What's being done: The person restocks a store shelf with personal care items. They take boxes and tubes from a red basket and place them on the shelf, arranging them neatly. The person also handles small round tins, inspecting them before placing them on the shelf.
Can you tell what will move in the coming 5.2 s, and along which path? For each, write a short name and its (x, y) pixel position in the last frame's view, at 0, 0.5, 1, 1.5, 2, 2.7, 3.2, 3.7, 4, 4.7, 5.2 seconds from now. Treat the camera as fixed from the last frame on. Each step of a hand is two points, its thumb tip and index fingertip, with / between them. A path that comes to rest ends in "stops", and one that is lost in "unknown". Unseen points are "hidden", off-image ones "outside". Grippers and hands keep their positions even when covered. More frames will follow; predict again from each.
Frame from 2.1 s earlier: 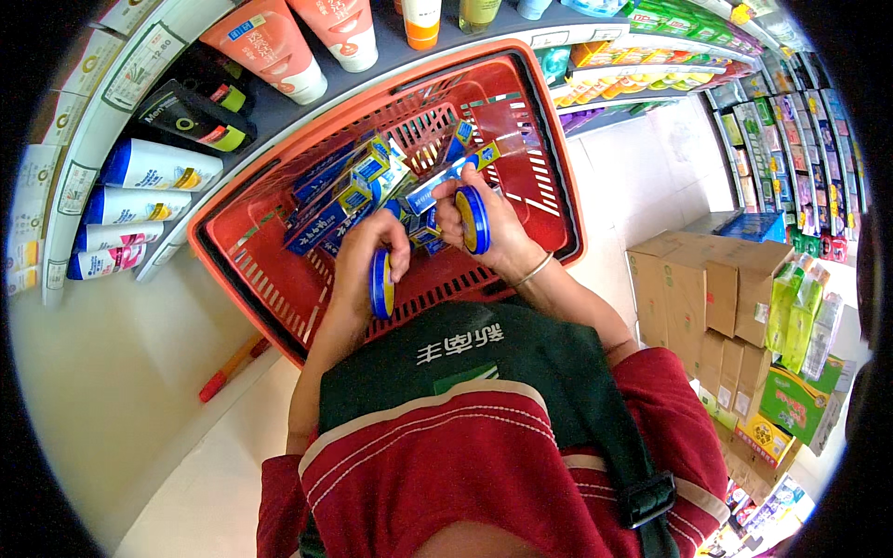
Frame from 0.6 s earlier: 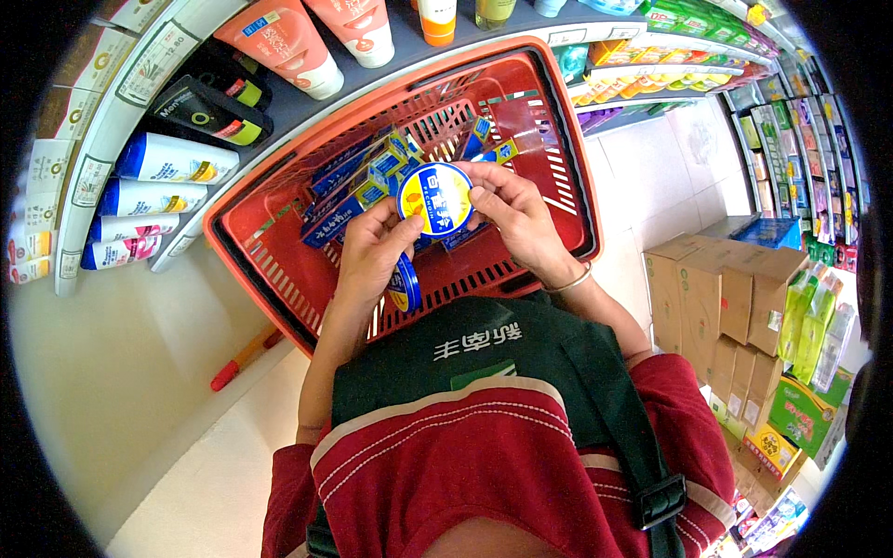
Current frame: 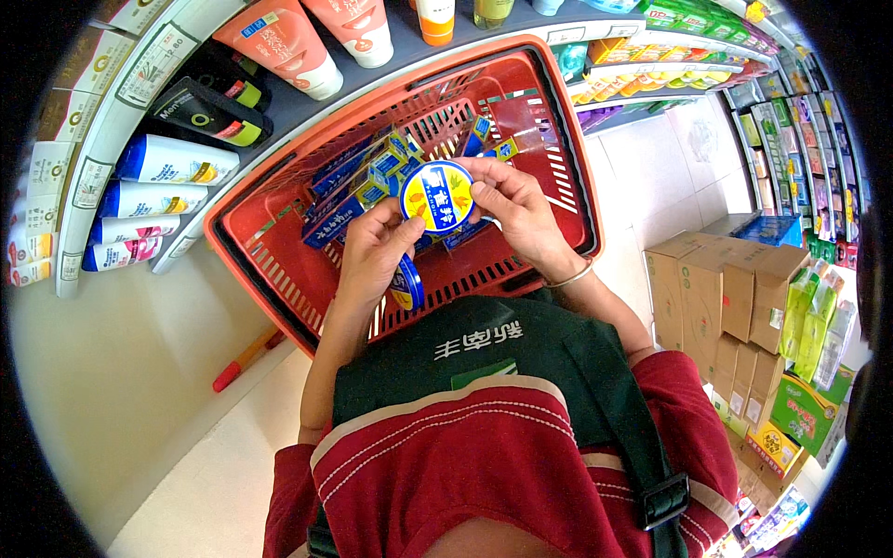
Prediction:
round blue and yellow tin: (438, 197) (432, 197) (439, 205) (438, 212) (435, 212) (431, 210) (441, 200) (461, 199) (457, 191) (459, 184) (459, 184)
round blue and yellow tin: (406, 283) (401, 279) (403, 284) (400, 288) (405, 284) (407, 282) (408, 282) (415, 219) (431, 225) (448, 210) (450, 210)
left hand: (423, 220)/(424, 214) (408, 209)/(407, 177) (409, 213)/(427, 206) (412, 217)/(423, 228) (416, 216)/(429, 211) (417, 212)/(431, 210) (411, 209)/(433, 208) (397, 205)/(413, 184) (412, 214)/(435, 202) (436, 225)/(428, 203) (435, 225)/(428, 204)
right hand: (470, 185)/(451, 166) (465, 199)/(450, 163) (461, 206)/(460, 198) (468, 197)/(457, 196) (458, 219)/(446, 203) (455, 223)/(443, 207) (455, 209)/(454, 194) (473, 200)/(457, 191) (459, 219)/(451, 194) stops

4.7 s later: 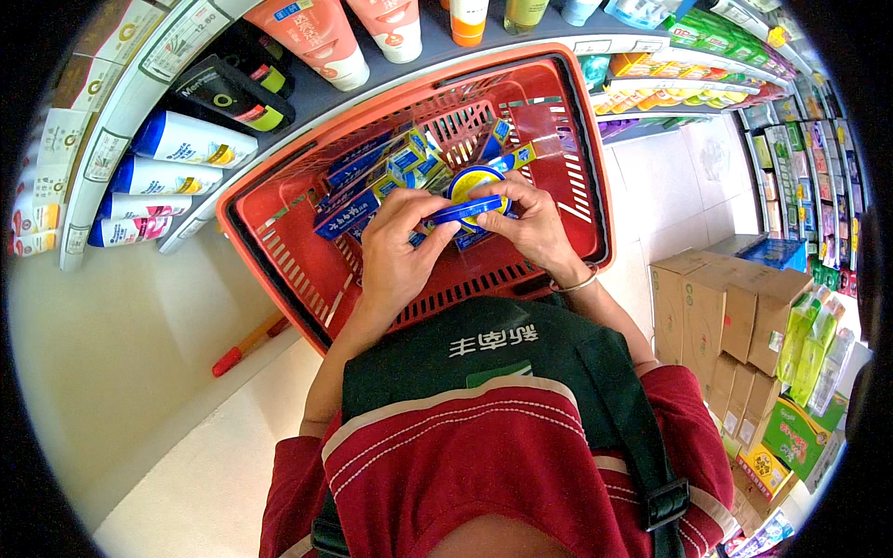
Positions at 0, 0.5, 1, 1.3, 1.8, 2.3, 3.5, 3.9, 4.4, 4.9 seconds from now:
round blue and yellow tin: (477, 186) (477, 186) (480, 182) (474, 186) (454, 202) (458, 199) hidden outside outside outside
round blue and yellow tin: (465, 211) (466, 211) (465, 209) (460, 212) (457, 236) (460, 229) outside outside stops
left hand: (453, 225)/(446, 203) (452, 225)/(447, 203) (451, 221)/(441, 202) (449, 216)/(437, 191) (436, 215)/(436, 171) (446, 222)/(431, 183) (395, 205)/(406, 193) (396, 204)/(408, 194) (399, 204)/(411, 194) (384, 205)/(395, 196)
right hand: (478, 221)/(475, 197) (479, 221)/(475, 197) (481, 221)/(478, 189) (480, 220)/(483, 167) (496, 224)/(474, 204) (473, 217)/(472, 196) unknown

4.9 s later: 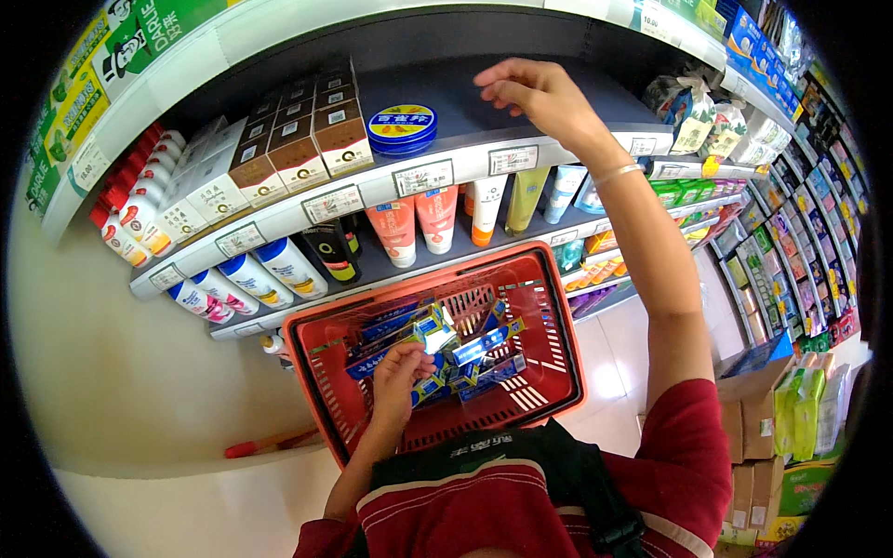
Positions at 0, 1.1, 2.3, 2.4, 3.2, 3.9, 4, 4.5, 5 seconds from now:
blue toothpaste boxes: (483, 345) (472, 352) (493, 332) (493, 332) (495, 334) (446, 346) (444, 343) (550, 117) (498, 91)
left hand: (415, 352)/(423, 347) (427, 380)/(413, 359) (417, 375)/(415, 374) (417, 376)/(414, 375) (416, 376)/(413, 374) (450, 371)/(452, 331) (449, 372)/(455, 322) (435, 349)/(441, 316) (347, 367)/(325, 341)
right hand: (492, 90)/(477, 87) (487, 358)/(477, 332) (501, 323)/(490, 314) (502, 324)/(490, 313) (503, 326)/(494, 317) (471, 378)/(474, 326) (470, 375)/(478, 321) (597, 173)/(610, 132) (543, 84)/(540, 65)

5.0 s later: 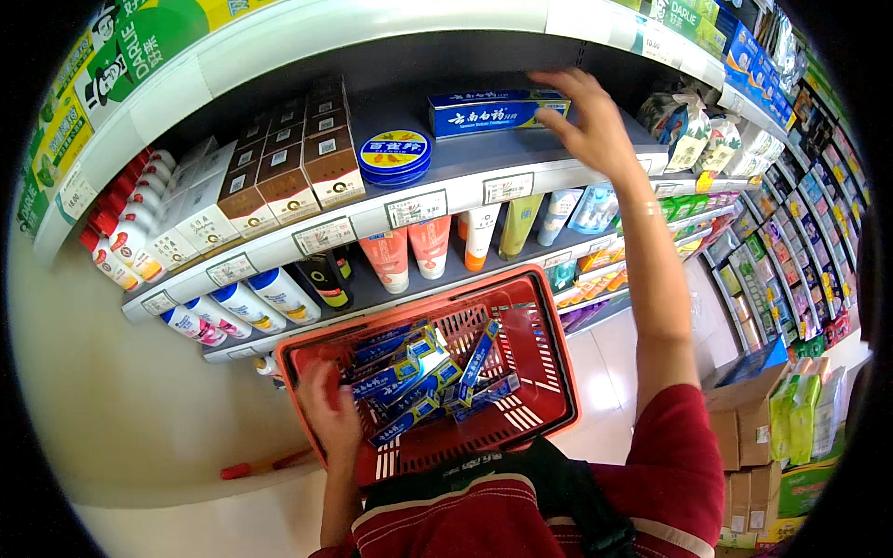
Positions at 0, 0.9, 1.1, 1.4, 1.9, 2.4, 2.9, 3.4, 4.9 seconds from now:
red shopping basket: (430, 377) (450, 397) (484, 401) (509, 380) (502, 356) (499, 343) (502, 343) (518, 349) (530, 349)
left hand: (342, 390)/(320, 364) (329, 401)/(323, 395) (364, 402)/(358, 396) (386, 396)/(382, 385) (387, 368)/(373, 370) (381, 372)/(366, 363) (378, 376)/(369, 371) (397, 362)/(389, 364) (509, 361)/(509, 320)
right hand: (545, 106)/(542, 86) (577, 360)/(583, 352) (599, 363)/(604, 358) (619, 344)/(624, 336) (605, 325)/(610, 315) (604, 321)/(611, 311) (606, 315)/(613, 306) (609, 313)/(617, 303) (544, 346)/(543, 312)

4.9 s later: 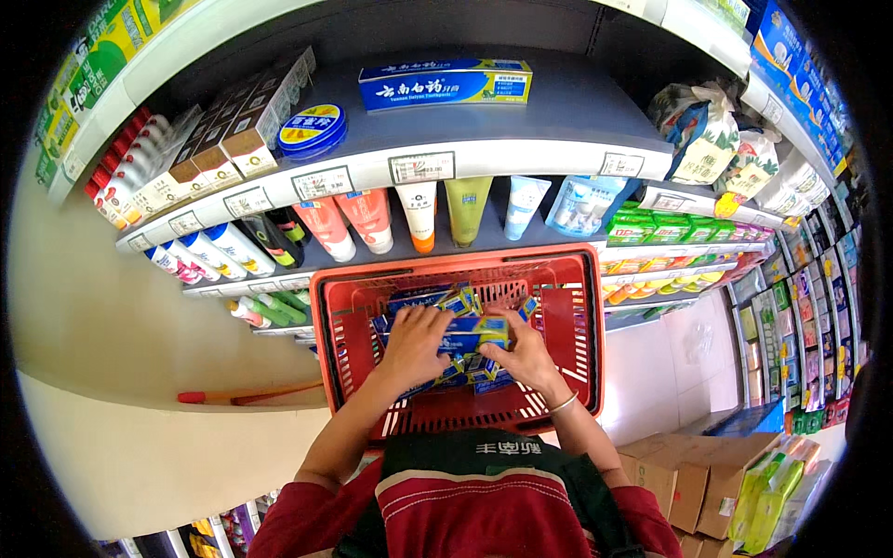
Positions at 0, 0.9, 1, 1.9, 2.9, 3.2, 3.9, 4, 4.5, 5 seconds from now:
blue toothpaste boxes: (445, 84) (445, 84) (445, 84) (434, 67) hidden hidden hidden hidden hidden (435, 54)
blue toothpaste boxes: (453, 335) (463, 98) (460, 101) (440, 103) (430, 83) stops
blue toothpaste boxes: hidden hidden hidden (423, 322) (423, 322) (439, 314) (460, 317) (476, 291) (451, 78) (438, 96)
left hand: (445, 354)/(452, 312) (398, 110)/(407, 62) (395, 113)/(406, 65) (350, 120)/(373, 48) (413, 174)/(418, 142) (437, 330)/(430, 298) (442, 345)/(443, 308) (420, 318)/(418, 291) (364, 104)/(361, 64) (357, 112)/(359, 61)
right hand: (482, 348)/(494, 310) (538, 114)/(546, 83) (535, 118)/(545, 85) (514, 107)/(509, 63) (503, 116)/(508, 99) (488, 310)/(490, 308) (495, 329)/(501, 292) (521, 308)/(537, 264) (530, 91)/(544, 65) (512, 107)/(510, 57)

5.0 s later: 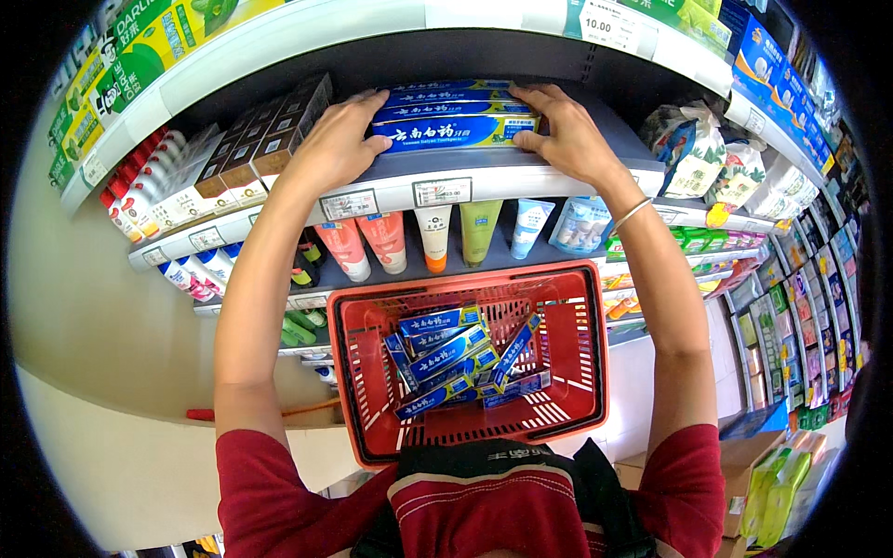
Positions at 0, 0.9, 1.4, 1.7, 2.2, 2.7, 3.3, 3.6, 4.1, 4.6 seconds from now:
blue toothpaste boxes: (455, 126) hidden hidden hidden (458, 107) stops
blue toothpaste boxes: (448, 354) (452, 352) (449, 351) (464, 357) (475, 162) (459, 135) (457, 123) (457, 121) stops
blue toothpaste boxes: hidden hidden hidden hidden (460, 369) (460, 369) (460, 369) (460, 369) (453, 375) (481, 297)
left hand: (379, 138)/(380, 90) (456, 372)/(449, 345) (439, 394)/(438, 375) (431, 375)/(442, 353) (394, 190)/(409, 132) (387, 140)/(404, 104) (389, 129)/(405, 98) (462, 330)/(462, 314) (431, 373)/(432, 342) (428, 333)/(432, 286)
right hand: (519, 135)/(517, 89) (478, 340)/(476, 330) (463, 370)/(462, 358) (506, 321)/(497, 318) (577, 167)/(571, 125) (541, 132)/(532, 104) (527, 118)/(527, 94) (479, 314)/(472, 302) (478, 364)/(489, 347) (548, 291)/(550, 256)

